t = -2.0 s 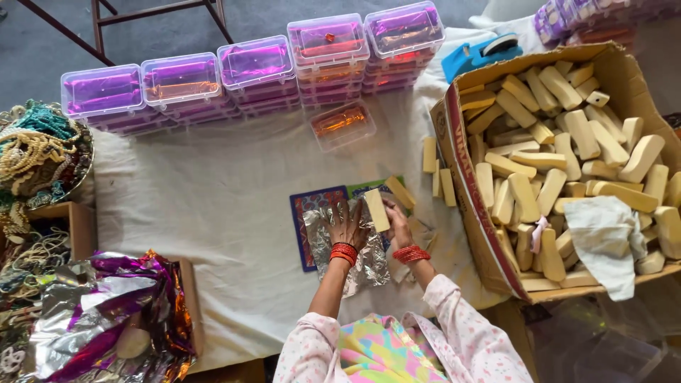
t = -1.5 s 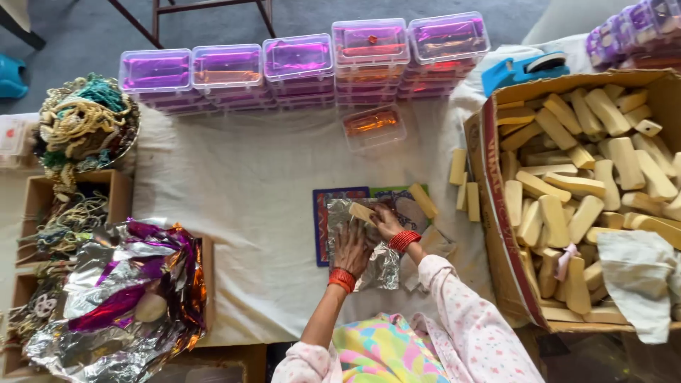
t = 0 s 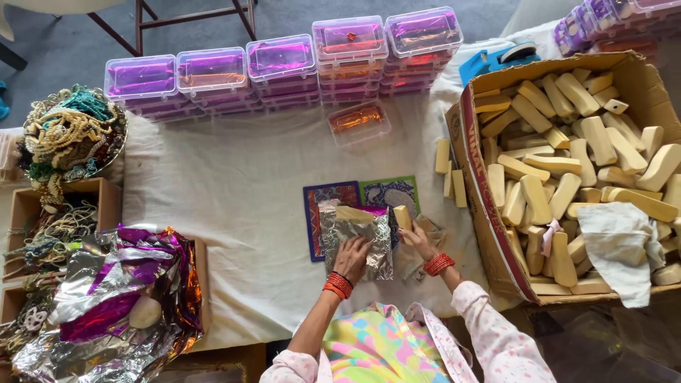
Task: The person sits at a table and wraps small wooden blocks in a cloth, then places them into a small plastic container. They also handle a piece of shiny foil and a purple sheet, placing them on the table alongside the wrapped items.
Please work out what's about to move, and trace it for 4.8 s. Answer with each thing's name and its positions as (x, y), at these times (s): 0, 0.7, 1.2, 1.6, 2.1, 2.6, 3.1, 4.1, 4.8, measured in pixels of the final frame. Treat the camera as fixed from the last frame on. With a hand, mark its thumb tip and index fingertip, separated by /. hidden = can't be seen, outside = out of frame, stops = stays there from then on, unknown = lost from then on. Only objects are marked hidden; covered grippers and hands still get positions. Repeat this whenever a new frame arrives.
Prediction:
wooden block: (403, 219) (351, 207) (351, 208) (354, 211) (354, 213) (355, 214) (354, 213) (346, 219) (355, 216)
left hand: (363, 260)/(370, 242) (335, 228)/(336, 205) (340, 225)/(339, 202) (342, 225)/(340, 206) (342, 226)/(341, 206) (341, 228)/(341, 208) (327, 210)/(319, 190) (338, 202)/(338, 201) (338, 210)/(337, 208)
right hand: (402, 232)/(402, 223) (363, 216)/(358, 199) (362, 224)/(356, 201) (372, 219)/(367, 205) (371, 221)/(366, 205) (372, 223)/(365, 206) (379, 202)/(371, 193) (356, 226)/(348, 211) (365, 227)/(362, 195)

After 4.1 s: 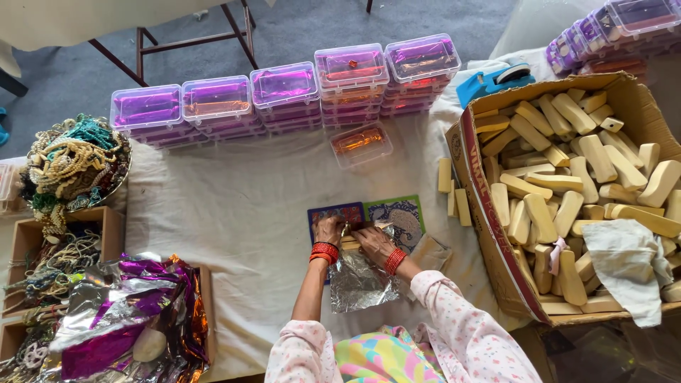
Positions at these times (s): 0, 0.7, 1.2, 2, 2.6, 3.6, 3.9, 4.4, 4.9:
left hand: (342, 221)/(341, 220) (342, 229)/(341, 227) (345, 240)/(342, 238) (358, 234)/(355, 233) (355, 238)/(350, 239) (359, 255)/(357, 237) (354, 252)/(356, 245) (355, 248)/(356, 242) (354, 253)/(357, 248)
right hand: (361, 245)/(352, 230) (370, 245)/(365, 214) (374, 242)/(369, 233) (378, 247)/(369, 239) (371, 254)/(365, 244) (364, 315)/(350, 294) stops

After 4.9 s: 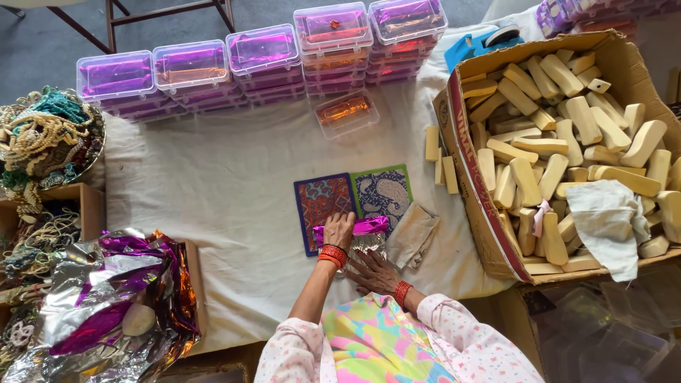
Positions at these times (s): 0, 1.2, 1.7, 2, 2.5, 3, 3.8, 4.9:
purple and silver foil sheet: (356, 240) (350, 251) (355, 248) (357, 254) (359, 258) (366, 257) (358, 267) (343, 249)
left hand: (347, 226)/(349, 220) (348, 229)/(350, 227) (348, 243)/(353, 229) (346, 251)/(349, 235) (356, 254)/(352, 239) (354, 271)/(352, 251) (355, 282)/(346, 262) (333, 258)/(330, 254)
right hand: (356, 288)/(343, 271) (356, 237)/(355, 226) (366, 244)/(359, 237) (360, 244)/(356, 226) (361, 249)/(363, 245) (366, 269)/(362, 261) (364, 275)/(359, 257) (377, 142)/(373, 124)

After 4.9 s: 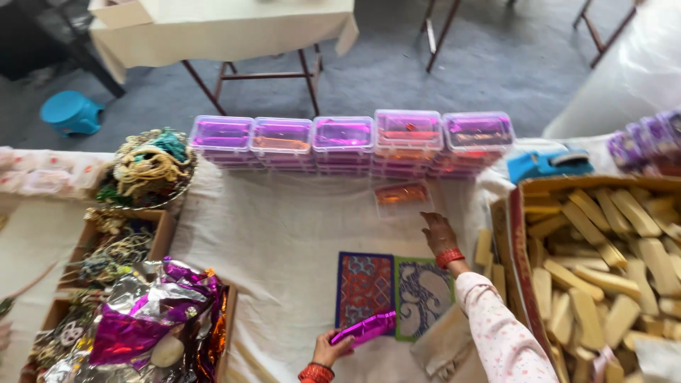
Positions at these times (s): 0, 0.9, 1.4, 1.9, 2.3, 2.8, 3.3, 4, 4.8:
purple and silver foil sheet: (364, 329) (362, 344) (360, 343) (370, 326) (365, 301) (368, 296) (367, 301) (372, 294) (376, 298)
clear plastic container with orange packet: (402, 198) (387, 213) (371, 282) (369, 296) (375, 302) (377, 297) (380, 289) stops
left hand: (352, 336)/(349, 331) (351, 350)/(348, 342) (348, 348)/(345, 337) (355, 328)/(353, 323) (354, 293)/(357, 300) (358, 286)/(360, 292) (361, 292)/(359, 299) (356, 280)/(355, 270) (360, 298)/(364, 297)
right hand: (421, 228)/(420, 211) (409, 228)/(406, 221) (402, 298)/(402, 296) (400, 281)/(402, 277) (396, 294)/(392, 283) (388, 302)/(373, 290) (387, 307)/(377, 295) (388, 298)/(382, 289) (393, 295)/(380, 282)

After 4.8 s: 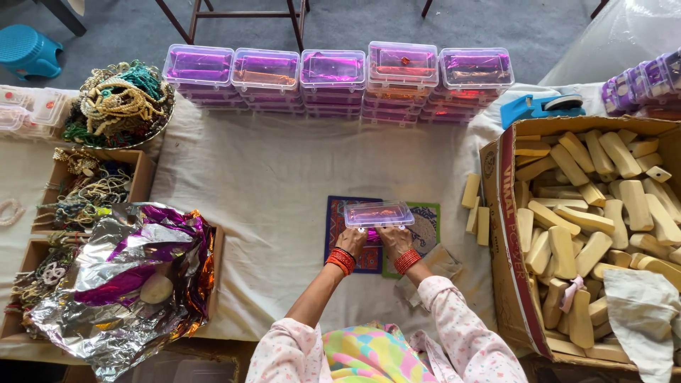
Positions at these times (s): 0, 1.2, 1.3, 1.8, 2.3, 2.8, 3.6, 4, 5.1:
purple and silver foil sheet: (373, 235) (377, 234) (377, 234) (377, 234) (383, 235) (398, 215) (426, 149) stops
clear plastic container with orange packet: (378, 221) (377, 222) (377, 221) (379, 221) (384, 225) (397, 205) (427, 142) stops
left hand: (358, 236)/(361, 235) (349, 257)/(360, 235) (349, 256)/(359, 234) (355, 260)/(359, 239) (327, 248)/(313, 234) (330, 253)/(314, 240) (329, 250)/(314, 236) (325, 249)/(314, 236) (320, 296)/(303, 257)
right hand: (390, 233)/(378, 222) (392, 247)/(392, 231) (392, 247)/(392, 231) (400, 251)/(397, 240) (414, 236)/(418, 231) (426, 217)/(429, 212) (399, 215)/(405, 199) (398, 287)/(395, 274) (446, 210)/(460, 184)

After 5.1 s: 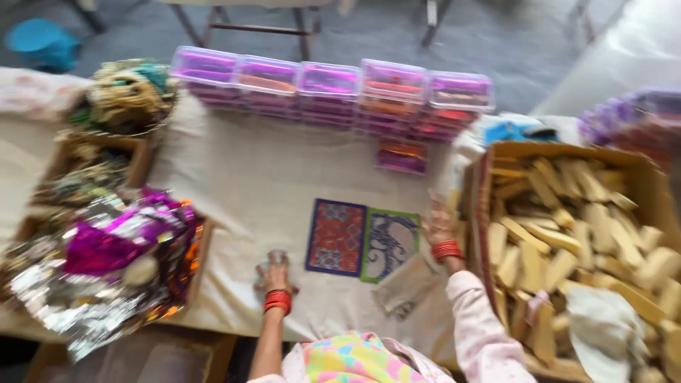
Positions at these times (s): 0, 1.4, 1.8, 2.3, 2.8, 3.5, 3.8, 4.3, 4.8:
wooden block: hidden (351, 258) (361, 263) (357, 254) (362, 251) (364, 256) (371, 254) (348, 237) (368, 215)
small beige cloth: (408, 285) (408, 285) (408, 285) (418, 273) (436, 276) (309, 251) (301, 261) (334, 232) (347, 235)
left hand: (297, 292)/(284, 253) (296, 281)/(295, 267) (324, 294)/(324, 281) (336, 289)/(338, 277) (360, 280)/(362, 270) (298, 256)/(312, 246) (283, 245)/(302, 242) (336, 243)/(354, 235) (349, 248)/(369, 237)
right hand: (424, 216)/(438, 192) (358, 286)/(340, 267) (368, 261)/(370, 239) (402, 279)/(438, 271) (433, 278)/(443, 280) (365, 249)/(380, 239) (365, 263)/(377, 241) (347, 253)/(354, 227) (367, 229)/(379, 204)

